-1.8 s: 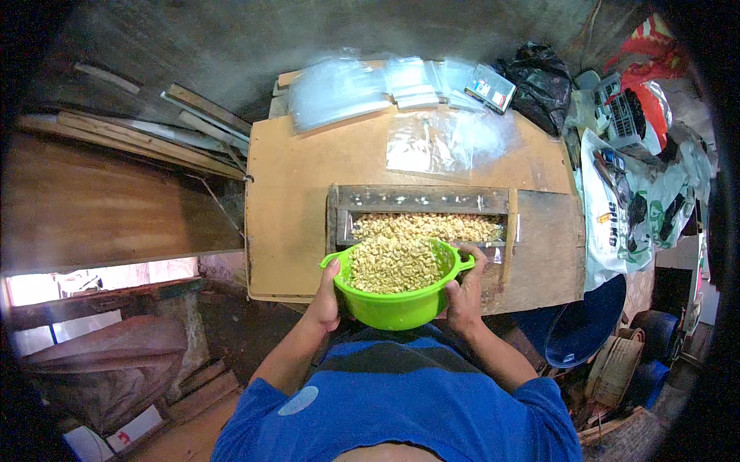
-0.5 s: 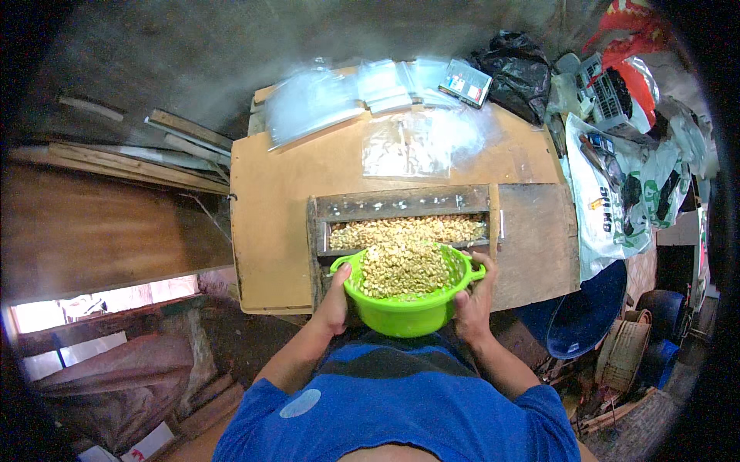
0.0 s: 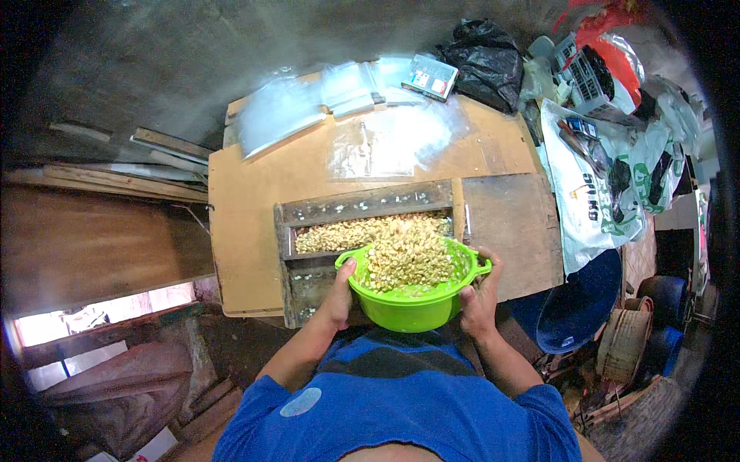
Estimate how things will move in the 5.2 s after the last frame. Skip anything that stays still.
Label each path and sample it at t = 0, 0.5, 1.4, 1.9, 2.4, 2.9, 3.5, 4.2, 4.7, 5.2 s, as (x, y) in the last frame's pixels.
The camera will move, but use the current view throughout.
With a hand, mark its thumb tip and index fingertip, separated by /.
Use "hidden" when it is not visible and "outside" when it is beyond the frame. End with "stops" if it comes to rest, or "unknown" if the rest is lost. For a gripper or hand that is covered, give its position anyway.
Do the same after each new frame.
green plastic colander: (412, 285) (393, 286) (317, 289) (318, 297) (291, 294) (286, 304) (285, 302) (271, 305) stops
left hand: (352, 255)/(379, 256) (333, 261)/(360, 257) (263, 268)/(295, 263) (271, 279)/(297, 272) (266, 317)/(258, 288) (262, 330)/(252, 303) (253, 325)/(249, 300) (239, 329)/(237, 305) stops
right hand: (457, 280)/(478, 245) (437, 282)/(459, 247) (357, 288)/(382, 249) (354, 307)/(379, 265) (324, 262)/(322, 249) (255, 284)/(252, 295) (281, 246)/(271, 260) (310, 234)/(315, 230) (309, 245)/(303, 232) (309, 246)/(306, 235)

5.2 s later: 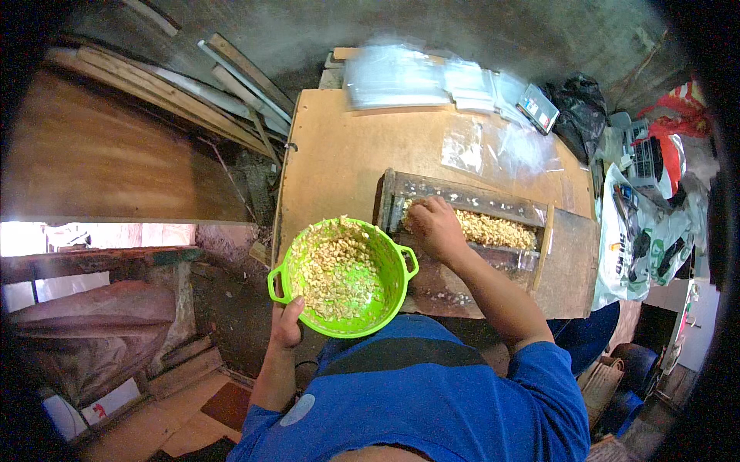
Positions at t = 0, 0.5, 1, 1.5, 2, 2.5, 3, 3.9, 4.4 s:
green plastic colander: (343, 278) (355, 282) (355, 280) (354, 283) (359, 284) (362, 286) (371, 287) (384, 291) (389, 292)
left hand: (300, 300)/(293, 271) (314, 301)/(303, 269) (314, 300)/(303, 266) (311, 302)/(301, 272) (315, 305)/(305, 273) (318, 308)/(306, 276) (327, 310)/(315, 277) (341, 315)/(330, 285) (344, 316)/(335, 284)
right hand: (409, 224)/(410, 212) (357, 294)/(352, 279) (409, 235)/(407, 228) (433, 230)/(429, 215) (441, 231)/(441, 217) (455, 234)/(450, 221) (472, 239)/(467, 226) (492, 244)/(493, 231) (510, 243)/(515, 236)

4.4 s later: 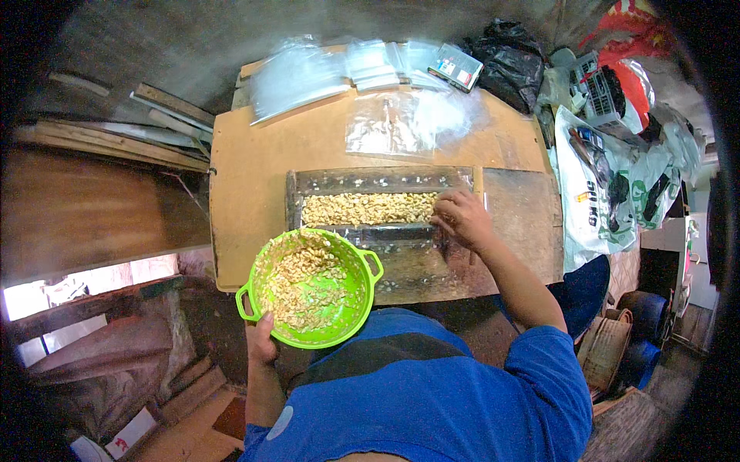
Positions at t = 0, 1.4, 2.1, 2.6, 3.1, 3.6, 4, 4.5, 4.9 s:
green plastic colander: (311, 288) (277, 286) (299, 285) (344, 291) (359, 287) (362, 287) (368, 286) (371, 285) (374, 286)
left hand: (268, 315)/(262, 288) (241, 313)/(234, 286) (275, 308)/(263, 279) (310, 311)/(300, 283) (320, 310)/(309, 282) (324, 314)/(308, 285) (329, 312)/(316, 283) stops
right hand: (438, 217)/(441, 208) (331, 230)/(317, 213) (307, 288)/(299, 272) (323, 329)/(322, 333) (399, 202)/(393, 211) (457, 189)/(452, 187) (461, 197)/(457, 188) (466, 203)/(465, 197) (473, 209)/(468, 204)

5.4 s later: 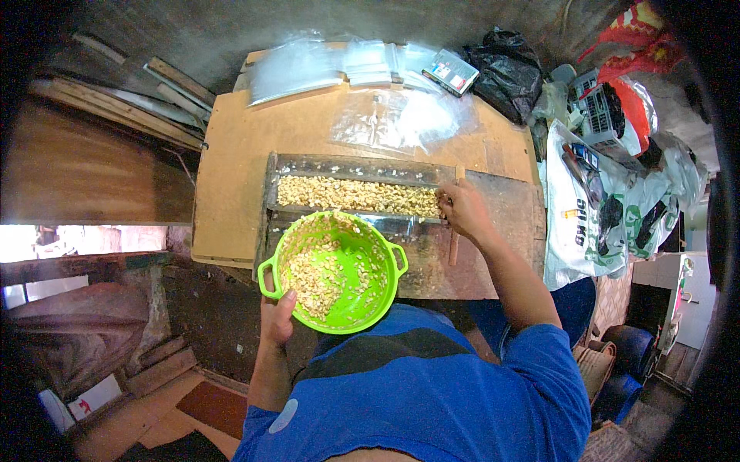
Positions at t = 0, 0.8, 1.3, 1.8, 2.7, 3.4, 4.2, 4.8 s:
green plastic colander: (334, 273) (347, 270) (353, 271) (351, 271) (325, 281) (339, 276) (354, 277) (349, 276)
left hand: (291, 293)/(284, 263) (310, 289)/(303, 261) (317, 290)/(310, 261) (312, 292)/(302, 263) (291, 305)/(274, 277) (303, 297)/(294, 267) (316, 297)/(308, 267) (310, 300)/(299, 269)
right hand: (445, 199)/(444, 193) (412, 241)/(399, 227) (319, 307)/(320, 308) (406, 196)/(403, 195) (365, 181)/(356, 173) (359, 272)/(350, 254) (343, 275)/(340, 285) (424, 198)/(417, 188)

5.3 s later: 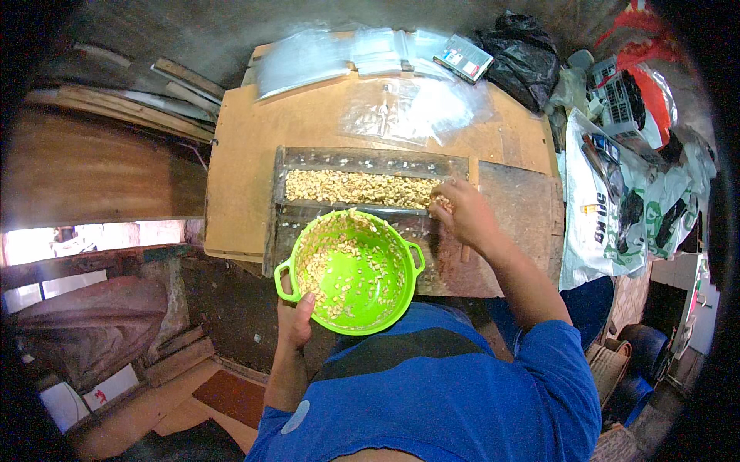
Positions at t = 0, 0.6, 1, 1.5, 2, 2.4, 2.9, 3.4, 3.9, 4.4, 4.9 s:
green plastic colander: (351, 273) (347, 273) (347, 274) (351, 279) (356, 276) (356, 276) (352, 278) (345, 278) (320, 274) (284, 263) (243, 248)
left hand: (311, 297)/(300, 264) (305, 298)/(296, 268) (306, 299)/(296, 267) (314, 304)/(301, 270) (318, 302)/(309, 268) (317, 301)/(309, 270) (314, 303)/(304, 274) (314, 302)/(300, 269) (288, 300)/(279, 270) (243, 289)/(230, 264) (203, 274)/(202, 248)
right hand: (438, 208)/(437, 194) (439, 209)/(443, 196) (439, 199)/(440, 189) (359, 300)/(354, 281) (388, 267)/(382, 258) (462, 203)/(461, 195) (450, 185)/(449, 172) (334, 276)/(323, 253) (326, 273)/(320, 264) (416, 182)/(415, 172) (363, 179)/(358, 166)

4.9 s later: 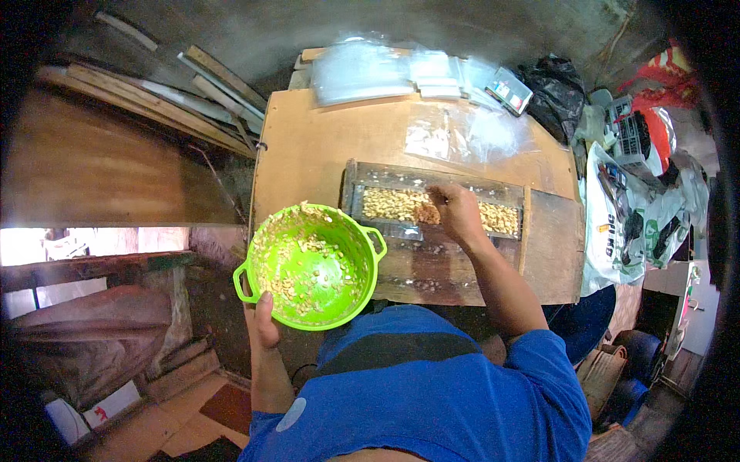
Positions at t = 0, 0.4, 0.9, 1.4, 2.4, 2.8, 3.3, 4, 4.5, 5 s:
green plastic colander: (312, 267) (282, 253) (276, 230) (281, 219) stops
wooden stick: (525, 230) (525, 230) (525, 230) (525, 230) (524, 226) (536, 227) (446, 224) (420, 231) (439, 229) (444, 232)
left hand: (266, 296)/(258, 266) (239, 280)/(235, 255) (239, 257)/(236, 240) (251, 247)/(256, 234) (380, 256)/(373, 221) (379, 233)/(361, 198) (377, 224)/(360, 190) (362, 244)/(343, 211) stops
right hand: (437, 200)/(431, 188) (381, 207)/(379, 199) (407, 207)/(409, 194) (455, 220)/(456, 202) (520, 246)/(522, 242) (528, 249)/(530, 241) (433, 254)/(433, 246) (410, 263)/(416, 256) (435, 263)/(439, 255) (444, 267)/(448, 259)

